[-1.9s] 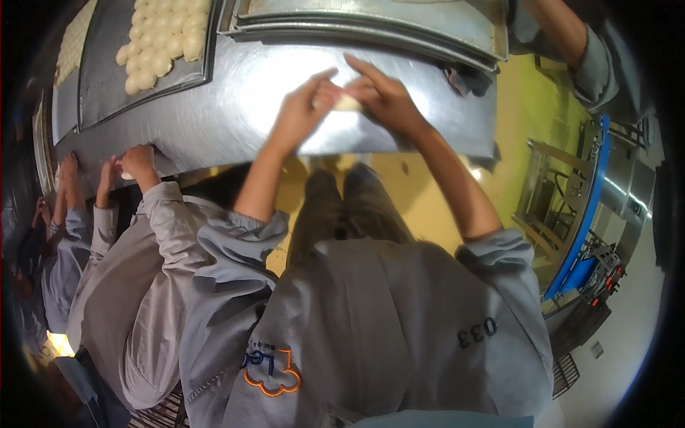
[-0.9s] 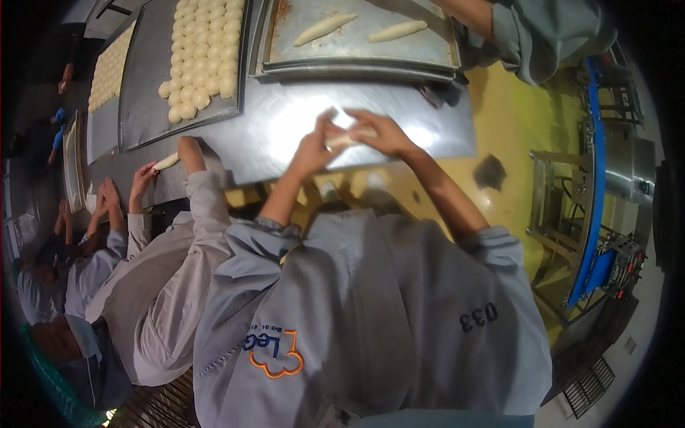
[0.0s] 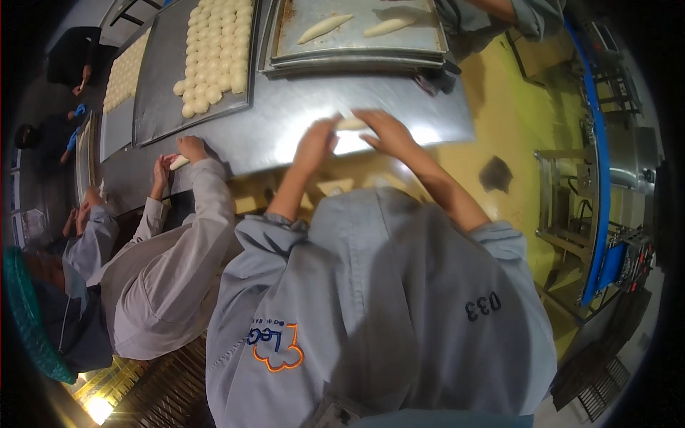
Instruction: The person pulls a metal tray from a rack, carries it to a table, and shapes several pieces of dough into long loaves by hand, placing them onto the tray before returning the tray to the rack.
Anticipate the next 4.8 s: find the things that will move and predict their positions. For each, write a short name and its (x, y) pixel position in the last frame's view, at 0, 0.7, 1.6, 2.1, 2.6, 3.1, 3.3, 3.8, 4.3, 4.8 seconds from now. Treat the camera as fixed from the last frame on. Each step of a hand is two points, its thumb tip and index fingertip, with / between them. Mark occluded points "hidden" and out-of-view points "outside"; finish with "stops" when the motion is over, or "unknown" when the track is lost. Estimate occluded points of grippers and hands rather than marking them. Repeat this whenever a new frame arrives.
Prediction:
long tapered dough loaf: (351, 124) (352, 119) (355, 121) (356, 118) (354, 122) (358, 106) (356, 54) (358, 3) stops
left hand: (337, 137)/(339, 118) (325, 131)/(328, 121) (340, 137)/(340, 116) (345, 134)/(344, 106) (337, 133)/(336, 111) (348, 120)/(349, 105) (345, 69)/(350, 52) (345, 10)/(346, 2) (339, 8)/(342, 0) (333, 13)/(334, 9)
right hand: (363, 134)/(356, 115) (374, 122)/(369, 114) (366, 132)/(352, 106) (364, 127)/(353, 90) (362, 129)/(345, 99) (371, 117)/(360, 105) (374, 71)/(367, 58) (373, 11)/(368, 1) (377, 11)/(372, 3) (387, 14)/(378, 6)

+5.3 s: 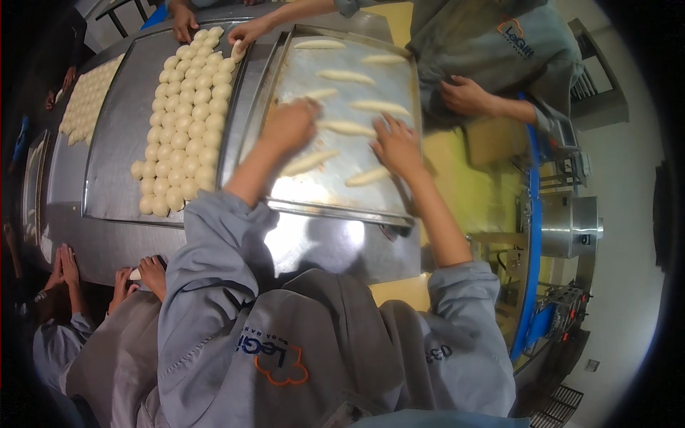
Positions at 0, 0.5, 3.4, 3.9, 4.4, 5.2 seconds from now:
left hand: (314, 128)/(321, 111) (338, 137)/(347, 123) unknown
right hand: (374, 142)/(374, 123) (362, 144)/(359, 125) (385, 294)/(379, 289) (371, 306)/(363, 302) (342, 308)/(333, 302) (365, 136)/(368, 116)

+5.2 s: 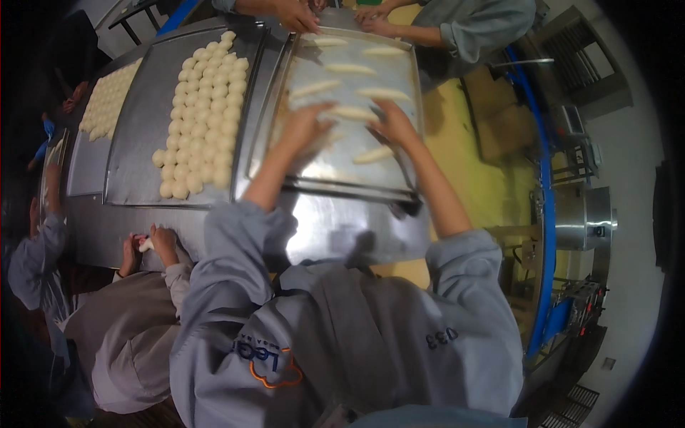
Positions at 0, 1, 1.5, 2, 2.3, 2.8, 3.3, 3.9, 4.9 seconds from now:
long tapered dough loaf: (352, 113) (337, 113) (340, 125) stops
left hand: (331, 119)/(333, 105) (317, 116)/(319, 108) (284, 146)/(285, 135) (371, 162)/(371, 149) (365, 159)/(366, 149) (352, 157)/(352, 153) (357, 177)/(352, 167) (307, 162)/(294, 137) (285, 200)/(277, 172)
right hand: (370, 122)/(373, 104) (374, 125)/(372, 114) (391, 135)/(384, 117) (398, 154)/(393, 143) (407, 151)/(403, 143) (408, 150)/(407, 144) (409, 159)/(408, 148) (344, 156)/(350, 128) (403, 200)/(405, 187)

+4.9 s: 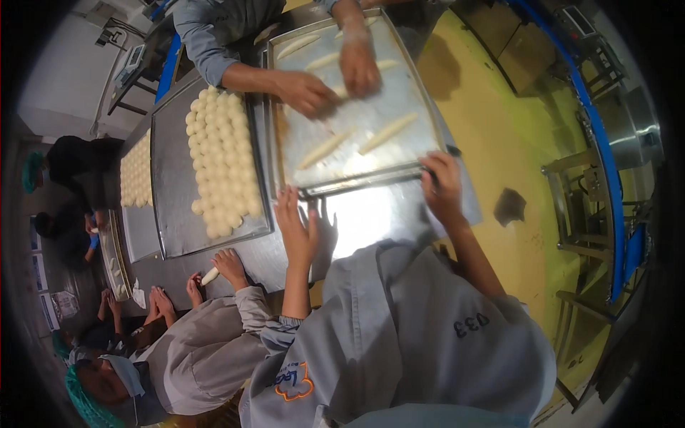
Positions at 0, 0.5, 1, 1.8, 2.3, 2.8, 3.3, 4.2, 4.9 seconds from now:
left hand: (312, 209)/(295, 187) (307, 241)/(291, 225) (277, 157)/(266, 140) (285, 113)/(282, 103) (283, 120)/(284, 111) (281, 122)/(281, 107) (345, 91)/(342, 75) (362, 164)/(356, 147) (343, 185)/(326, 161)
right hand: (427, 172)/(423, 159) (473, 135)/(470, 126) (385, 82)/(376, 75) (328, 79)/(324, 77) (338, 89)/(326, 83) (379, 51)/(369, 39) (411, 70)/(403, 59) (409, 137)/(400, 117) (429, 125)/(431, 96)

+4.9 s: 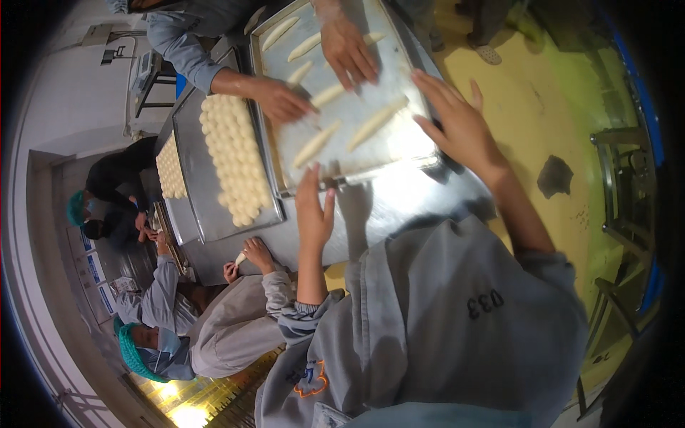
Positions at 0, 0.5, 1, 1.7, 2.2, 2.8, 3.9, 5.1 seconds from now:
metal baking tray: (337, 83) (336, 83) (331, 72) (386, 156) (368, 172) outside outside outside
left hand: (332, 189)/(314, 164) (301, 187)/(305, 189) (321, 171)/(316, 165) (358, 260)/(358, 238) (326, 350)/(322, 333) outside outside unknown
right hand: (421, 118)/(419, 80) (418, 109)/(435, 108) (427, 90)/(437, 92) (524, 229)/(509, 209) (581, 121)/(508, 69) (400, 400)/(363, 382) outside outside

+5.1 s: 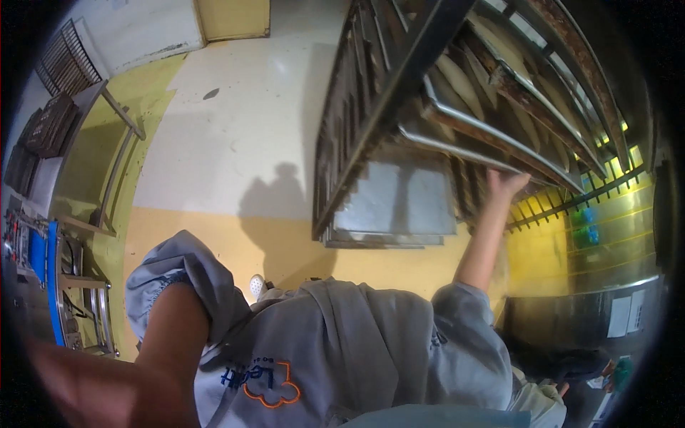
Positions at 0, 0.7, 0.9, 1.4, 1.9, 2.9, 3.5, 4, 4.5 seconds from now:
right hand: (533, 160)/(520, 140) (535, 169)/(517, 153) (497, 221)/(487, 201) (270, 380)/(269, 381) (218, 374)/(218, 374) outside outside outside outside

